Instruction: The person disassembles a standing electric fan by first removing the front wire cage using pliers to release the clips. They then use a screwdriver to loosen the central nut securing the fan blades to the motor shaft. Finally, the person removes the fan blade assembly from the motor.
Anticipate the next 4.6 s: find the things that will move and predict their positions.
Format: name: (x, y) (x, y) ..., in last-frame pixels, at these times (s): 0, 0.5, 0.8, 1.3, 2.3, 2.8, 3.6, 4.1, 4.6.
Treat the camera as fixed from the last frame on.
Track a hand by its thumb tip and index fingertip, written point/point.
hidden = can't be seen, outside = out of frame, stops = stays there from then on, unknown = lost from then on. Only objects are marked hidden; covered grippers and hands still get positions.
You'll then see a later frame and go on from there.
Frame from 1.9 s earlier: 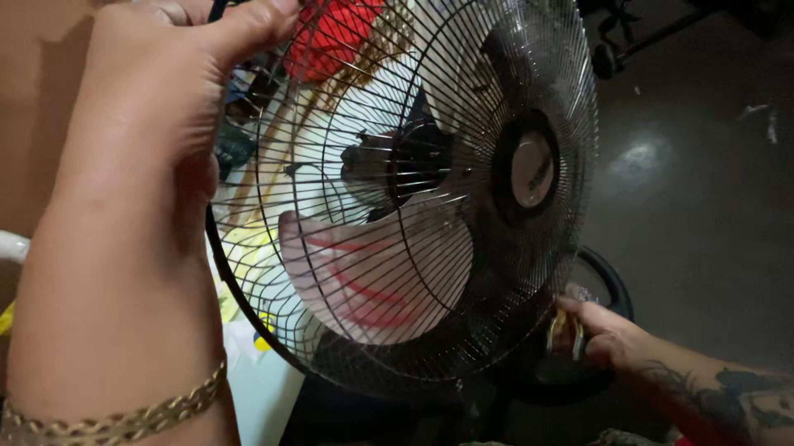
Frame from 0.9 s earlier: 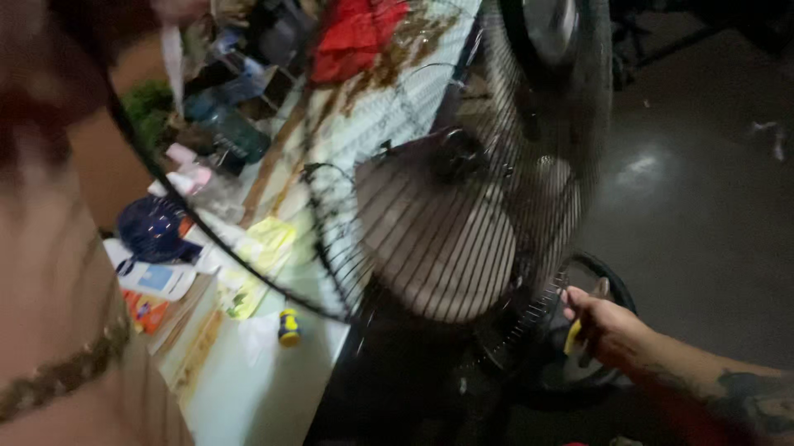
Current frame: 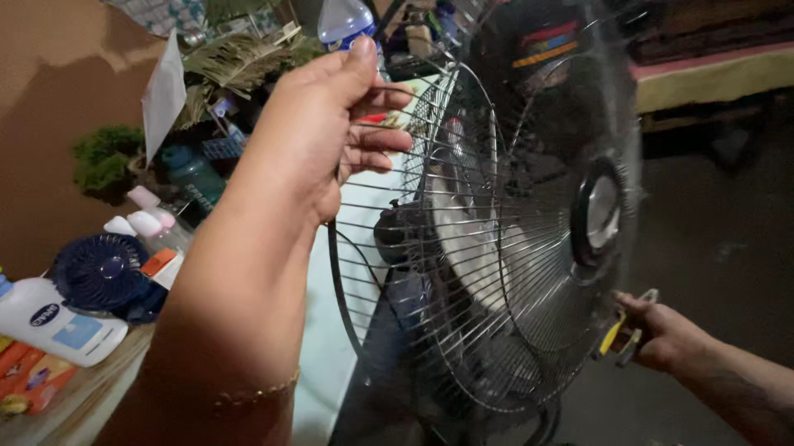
round wire front fan cage with center badge: (521, 217) (491, 138) (311, 97) (116, 224) (215, 191) (229, 184) (220, 204) (226, 202) (241, 205)
pliers with yellow and black handles: (627, 330) (687, 280) (649, 158) (384, 140) (305, 172) (334, 212) (289, 280) (268, 273) (273, 258)
small orange and white box: (164, 266) (164, 266) (164, 266) (164, 266) (164, 266) (168, 268) (175, 271) (156, 305) (151, 308)
left hand: (359, 43)/(381, 77) outside/(0, 117) outside outside outside/(25, 289) outside/(31, 267) (175, 265)/(176, 251) (140, 304)/(148, 272) (194, 292)/(194, 252)
right hand: (629, 296)/(617, 302) (675, 223)/(649, 230) (621, 93)/(582, 114) (338, 91)/(335, 115) (254, 145)/(277, 163) (281, 182)/(306, 184) (261, 220)/(285, 218) (253, 232)/(265, 242) (259, 224)/(267, 239)

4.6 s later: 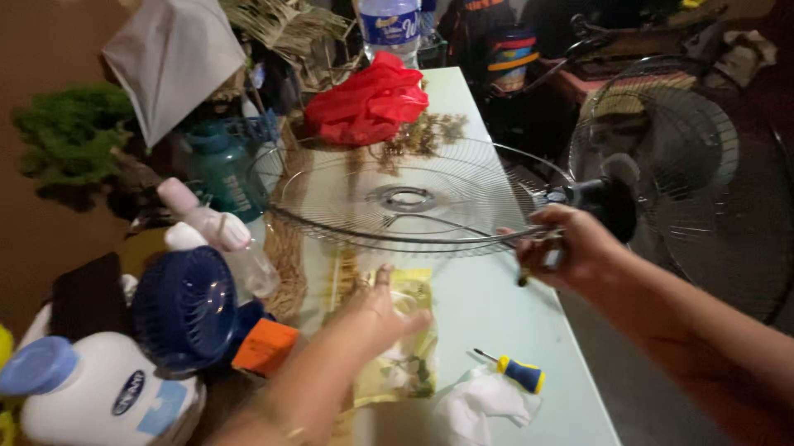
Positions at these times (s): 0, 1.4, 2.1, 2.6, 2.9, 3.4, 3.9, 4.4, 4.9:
pliers with yellow and black handles: (540, 256) (606, 337) outside outside stops
stubby blue and yellow screwdriver: (519, 373) (519, 373) (519, 373) (510, 362) (506, 364) (725, 330) outside outside outside
silver three-blade fan propeller: (701, 192) (701, 192) (701, 192) (701, 192) (701, 192) (701, 192) (701, 192) (711, 208) (725, 186)
yellow pack of wet wipes: (395, 337) (378, 381) stops
crumpled white wipe: (484, 405) (484, 405) (475, 403) (451, 408) (460, 406) stops
left hand: (419, 311)/(376, 260) (455, 334)/(447, 304) outside/(455, 431) outside/(453, 413) (481, 394)/(492, 394) (716, 384)/(676, 384) outside (772, 216)/(686, 220) (756, 176)/(701, 185)
right hand: (534, 217)/(509, 236) (610, 309)/(596, 320) outside/(536, 425) (515, 418)/(515, 371) (522, 402)/(506, 361) outside/(781, 340) outside outside outside

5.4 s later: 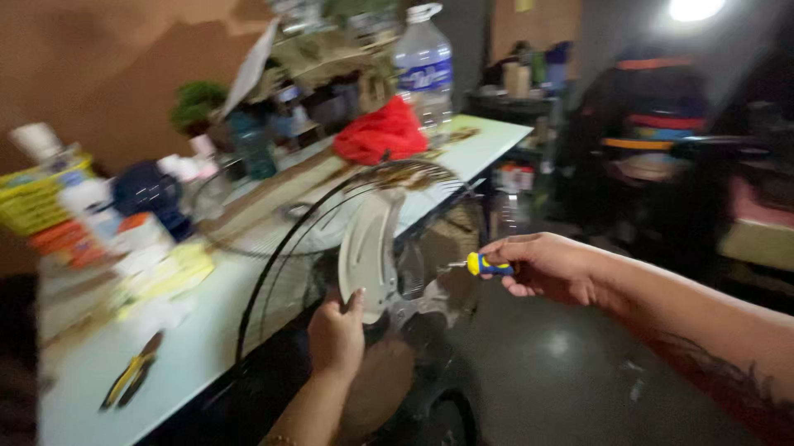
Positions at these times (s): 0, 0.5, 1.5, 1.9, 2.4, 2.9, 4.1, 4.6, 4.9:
stubby blue and yellow screwdriver: (489, 264) (438, 235) (395, 270) (395, 270) (400, 279) (397, 282) (401, 281) (405, 279) (402, 289)
silver three-blade fan propeller: (397, 306) (406, 317) (399, 325) (404, 326) (398, 331) (393, 337) (402, 332) stops
left hand: (360, 291)/(354, 296) (359, 335)/(348, 320) (346, 343)/(342, 345) (355, 348)/(353, 352) (350, 356)/(336, 366) (348, 359)/(332, 375) (358, 355)/(343, 375) stops
right hand: (493, 254)/(479, 259) (447, 241)/(433, 233) (409, 265)/(397, 267) (406, 261)/(395, 266) (417, 276)/(404, 277) (417, 281)/(399, 279) (426, 282)/(403, 278) (432, 276)/(409, 277) (427, 279)/(405, 288)

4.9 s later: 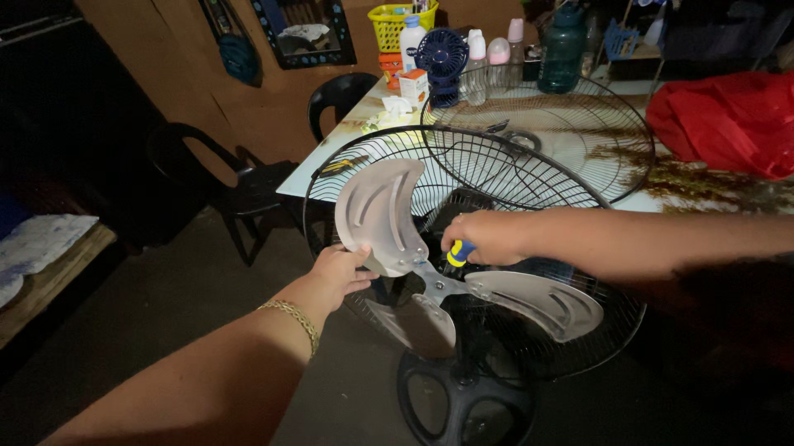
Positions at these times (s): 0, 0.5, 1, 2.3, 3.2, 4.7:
stubby blue and yellow screwdriver: (459, 253) (457, 258) (455, 265) (460, 262) (454, 268) (447, 272)
silver three-blade fan propeller: (438, 285) (436, 287) (433, 289) (436, 290) (432, 295) (427, 296)
left hand: (368, 246)/(368, 248) (366, 246)/(365, 249) (363, 245)/(361, 249) (366, 249)/(364, 252) (381, 260)/(370, 260) (429, 296)/(417, 301)
right hand: (472, 264)/(449, 250) (459, 273)/(451, 257) (463, 278)/(449, 266) (463, 271)/(465, 255) (458, 289)/(461, 272) (460, 283)/(439, 273)

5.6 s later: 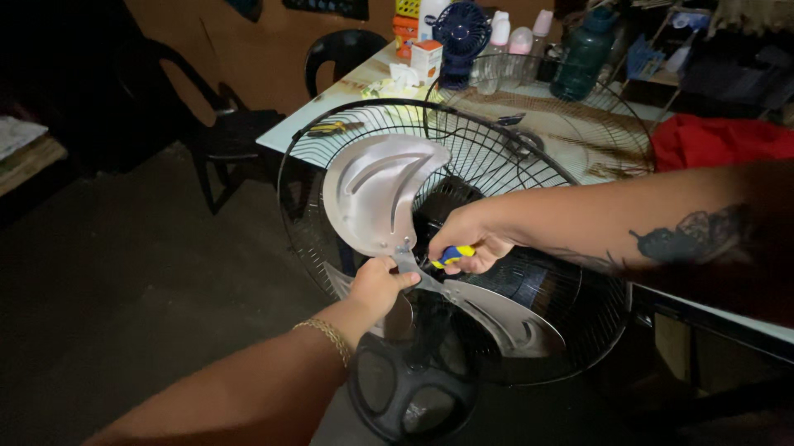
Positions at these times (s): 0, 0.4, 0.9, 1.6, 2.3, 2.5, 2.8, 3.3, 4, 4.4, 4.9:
stubby blue and yellow screwdriver: (453, 255) (444, 259) (446, 263) (446, 270) (456, 264) (456, 266) (437, 259) (440, 266) (444, 261) (442, 257) (448, 250)
left hand: (417, 278)/(410, 273) (419, 276)/(399, 274) (418, 276)/(403, 270) (418, 278)/(396, 275) (417, 279)/(397, 277) (417, 279)/(396, 276) (415, 277)/(396, 276) (415, 280)/(395, 277) (418, 277)/(400, 272) (417, 276)/(404, 270) (418, 269)/(400, 261)
right hand: (433, 263)/(443, 264) (445, 282)/(461, 276) (445, 280)/(440, 265) (445, 286)/(443, 271) (431, 278)/(443, 278) (435, 280)/(442, 280) (435, 277)/(432, 276) (443, 283)/(434, 271) (449, 280)/(442, 258) (441, 274)/(444, 251) (437, 246)/(448, 246)

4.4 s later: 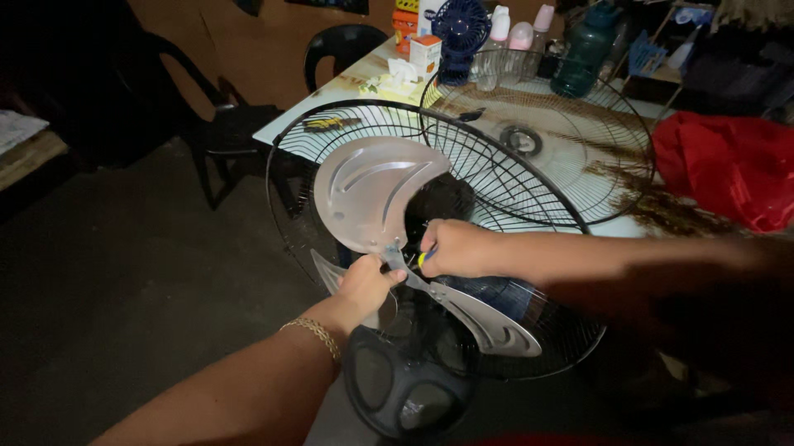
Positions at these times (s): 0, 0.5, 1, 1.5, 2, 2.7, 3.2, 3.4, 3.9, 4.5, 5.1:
left hand: (404, 275)/(392, 269) (405, 268)/(388, 260) (410, 264)/(395, 255) (410, 258)/(398, 267) (406, 257)/(401, 259) (401, 254)/(397, 260) (403, 255)/(398, 258) (402, 256)/(398, 259) (403, 258)/(401, 257) stops
right hand: (425, 273)/(430, 250) (422, 246)/(434, 245) (432, 256)/(422, 243) (417, 247)/(436, 261) (423, 265)/(427, 247) (429, 260)/(427, 246) (426, 250)/(442, 245) (431, 260)/(438, 242) (422, 259)/(410, 241) (434, 268)/(430, 250) (433, 269)/(429, 253)

